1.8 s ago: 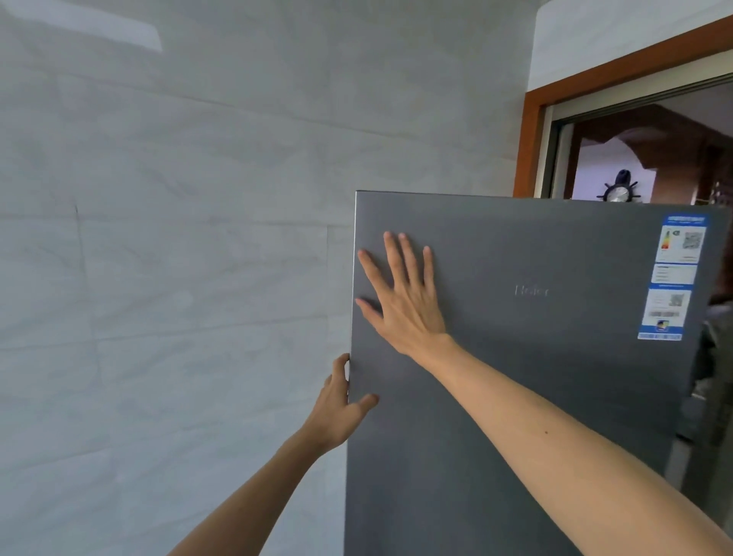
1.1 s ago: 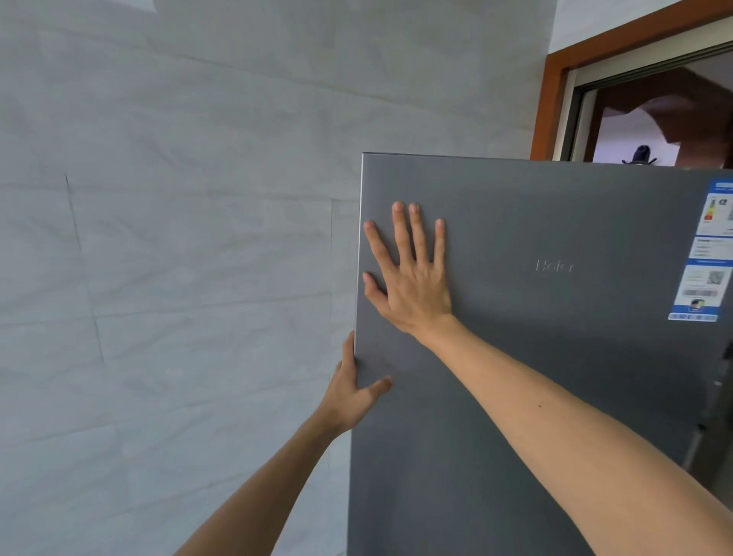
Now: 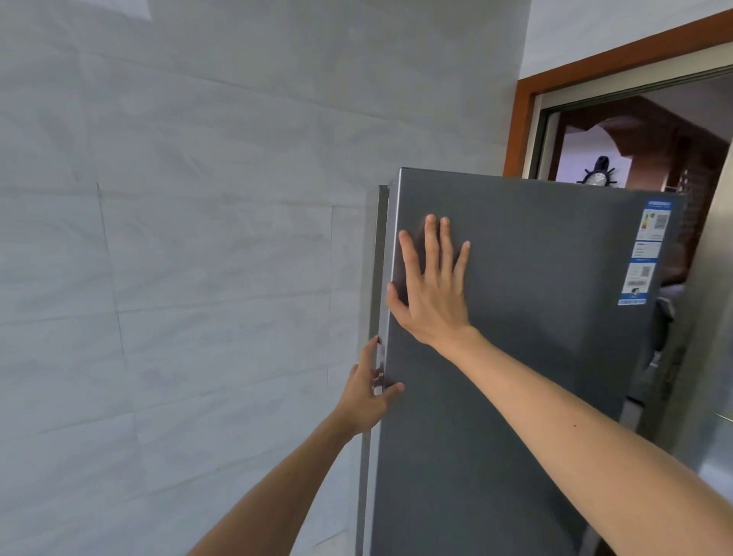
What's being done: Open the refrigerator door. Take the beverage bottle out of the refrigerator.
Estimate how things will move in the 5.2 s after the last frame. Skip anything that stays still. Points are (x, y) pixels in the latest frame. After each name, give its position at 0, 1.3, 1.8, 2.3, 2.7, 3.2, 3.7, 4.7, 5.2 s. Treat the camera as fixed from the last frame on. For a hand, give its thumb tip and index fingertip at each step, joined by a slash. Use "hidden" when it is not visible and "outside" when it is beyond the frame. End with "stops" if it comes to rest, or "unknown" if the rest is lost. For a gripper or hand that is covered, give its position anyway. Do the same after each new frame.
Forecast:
gray refrigerator door: (510, 401) (609, 521) outside outside outside outside outside outside outside
left hand: (402, 384)/(379, 336) outside/(574, 461) outside outside outside outside outside (422, 459)/(417, 386) (453, 409)/(441, 359)
right hand: (392, 282)/(408, 231) (676, 402)/outside outside outside outside outside outside (529, 470)/(549, 396) (555, 420)/(567, 367)

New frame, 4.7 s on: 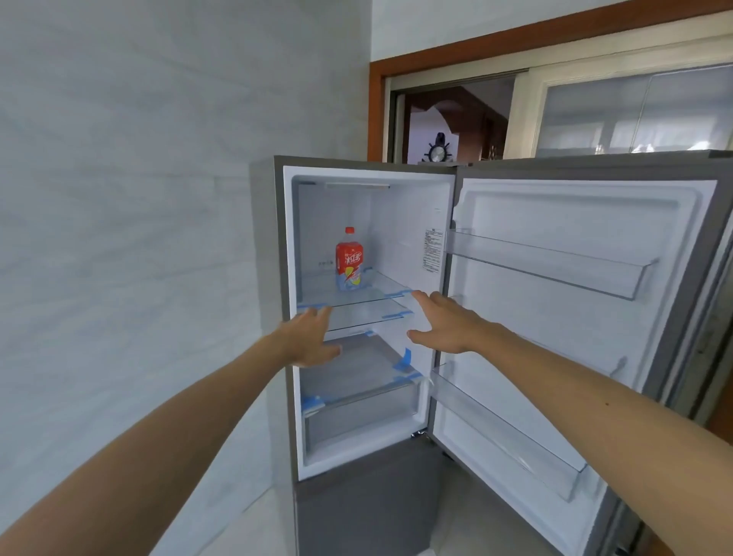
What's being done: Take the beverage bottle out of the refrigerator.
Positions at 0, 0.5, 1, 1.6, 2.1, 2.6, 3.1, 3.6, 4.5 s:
left hand: (343, 348)/(331, 306) (357, 321)/(343, 291) (360, 297)/(345, 272) (350, 285)/(338, 260) (352, 278)/(343, 256) (350, 279)/(337, 262) (348, 285)/(335, 271) (350, 277)/(333, 269) (358, 284)/(347, 271)
right hand: (407, 332)/(413, 290) (419, 310)/(423, 278) (414, 293)/(415, 267) (385, 273)/(389, 250) (372, 262)/(376, 242) (354, 258)/(360, 237) (348, 258)/(348, 241) (349, 253)/(349, 237) (354, 252)/(356, 231)

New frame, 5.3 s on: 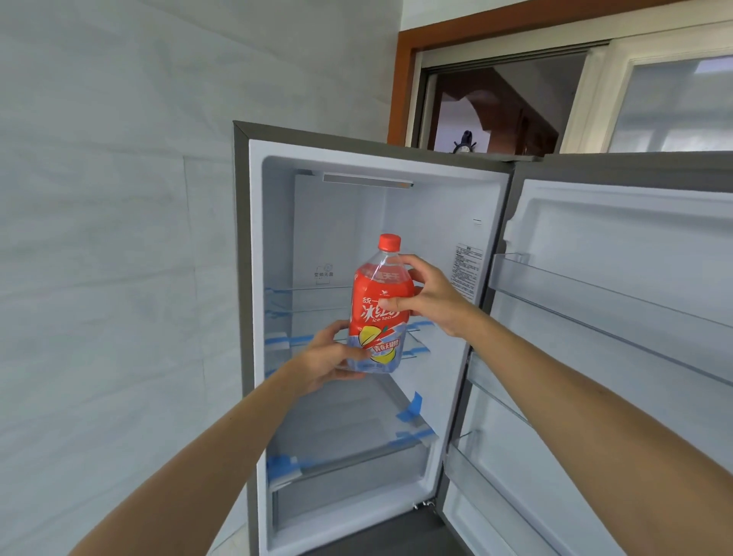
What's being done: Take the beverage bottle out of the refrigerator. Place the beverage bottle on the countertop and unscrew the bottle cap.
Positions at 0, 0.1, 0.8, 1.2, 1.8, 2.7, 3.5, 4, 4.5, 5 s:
red-labeled beverage bottle: (380, 313) (387, 323) (419, 413) (379, 461) outside hidden hidden hidden hidden hidden
red bottle cap: (389, 242) (396, 249) (431, 308) (399, 337) outside hidden hidden hidden hidden hidden
left hand: (375, 350)/(362, 327) (381, 363)/(367, 337) (411, 477)/(396, 420) (362, 534)/(365, 458) outside unknown
right hand: (378, 301)/(386, 262) (386, 311)/(393, 270) (420, 404)/(427, 333) (371, 450)/(398, 364) outside unknown

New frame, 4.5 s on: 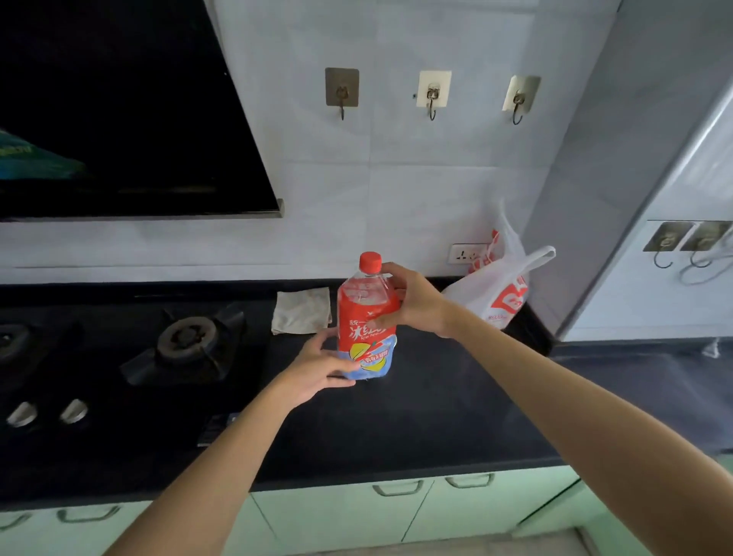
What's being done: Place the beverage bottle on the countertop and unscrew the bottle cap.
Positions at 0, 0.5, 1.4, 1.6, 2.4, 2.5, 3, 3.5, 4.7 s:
red-labeled beverage bottle: (368, 324) (373, 373) (374, 388) (369, 387) (364, 382) (364, 380) (362, 385) stops
red bottle cap: (370, 263) (381, 329) (380, 366) (374, 366) (367, 362) (366, 358) stops
left hand: (363, 368)/(351, 336) (363, 414)/(358, 379) (364, 428)/(362, 395) (361, 425)/(361, 395) (360, 401)/(349, 366) (360, 398)/(349, 358) (373, 383)/(363, 355) stops
right hand: (369, 325)/(370, 278) (372, 378)/(376, 332) (369, 398)/(374, 354) (364, 397)/(369, 352) (363, 400)/(364, 353) (362, 386)/(367, 346) (346, 340)/(379, 347) (350, 350)/(376, 353) (362, 359)/(351, 345)

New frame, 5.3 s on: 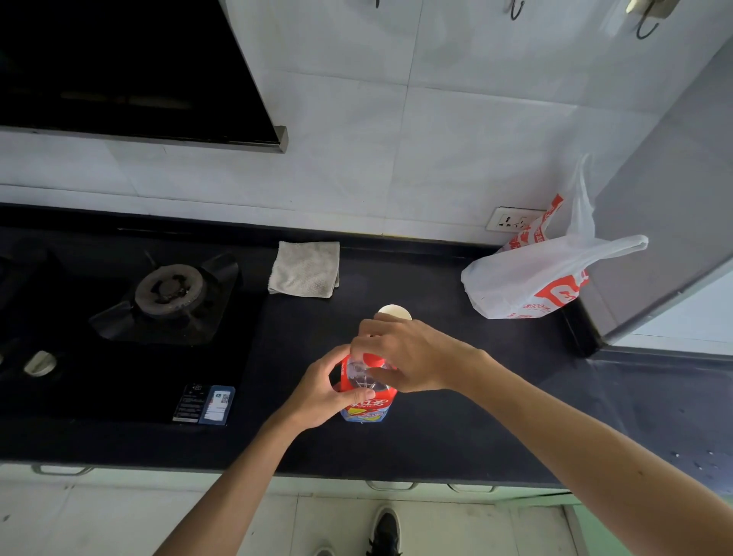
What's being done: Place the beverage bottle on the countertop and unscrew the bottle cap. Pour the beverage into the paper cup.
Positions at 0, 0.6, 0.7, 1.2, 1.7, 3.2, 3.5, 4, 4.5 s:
red-labeled beverage bottle: (368, 389) (369, 387) (369, 388) (374, 382) (384, 376) (378, 373) (377, 373) (378, 372) (394, 298)
red bottle cap: (372, 359) (375, 351) (376, 352) (456, 361) (492, 402) hidden hidden hidden (508, 394)
white paper cup: (394, 313) (394, 313) (394, 313) (394, 313) (394, 313) (396, 321) (405, 316) (439, 319) (483, 273)
left hand: (373, 390)/(368, 349) (374, 390)/(367, 349) (375, 390)/(368, 350) (377, 392)/(371, 348) (388, 389)/(374, 346) (380, 386)/(368, 345) (384, 387)/(368, 344) (384, 396)/(374, 341) (409, 310)/(396, 251)
right hand: (366, 372)/(354, 354) (372, 362)/(362, 340) (374, 362)/(359, 342) (454, 369)/(460, 364) (496, 417)/(493, 394) (383, 346)/(393, 304) (394, 339)/(405, 301) (423, 342)/(441, 303) (461, 296)/(480, 250)

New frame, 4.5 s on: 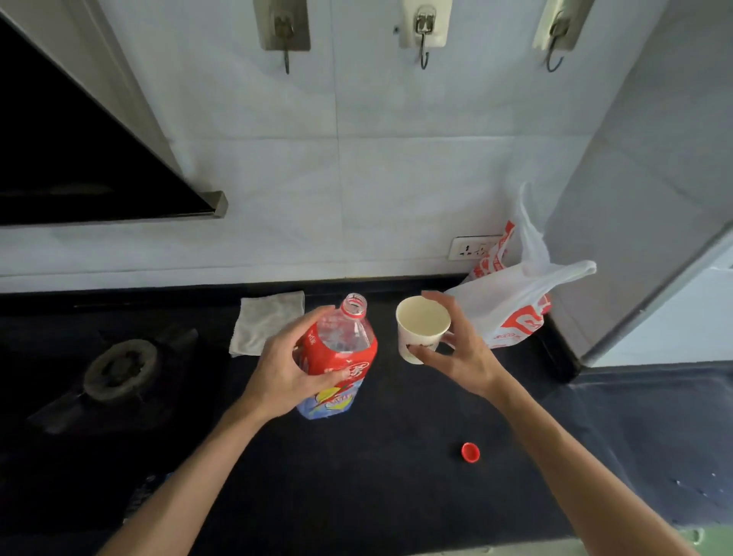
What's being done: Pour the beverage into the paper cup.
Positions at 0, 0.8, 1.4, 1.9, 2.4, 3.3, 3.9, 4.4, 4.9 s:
red-labeled beverage bottle: (336, 363) (296, 205) (266, 190) (268, 196) (250, 191) (255, 237) (282, 286) (270, 334) (278, 383)
white paper cup: (421, 328) (443, 198) (420, 201) (415, 221) (401, 232) (398, 157) (386, 178) (373, 245) (361, 341)
left hand: (352, 375)/(334, 311) (323, 209)/(354, 121) (302, 203)/(351, 128) (302, 216)/(352, 151) (286, 212)/(326, 153) (276, 248)/(294, 174) (296, 290)/(283, 222) (285, 346)/(268, 284) (289, 400)/(271, 352)
right hand: (411, 348)/(424, 297) (428, 218)/(432, 153) (406, 223)/(407, 158) (402, 242)/(399, 179) (391, 253)/(387, 195) (387, 176)/(399, 127) (377, 196)/(390, 143) (369, 264)/(378, 212) (364, 365)/(367, 317)

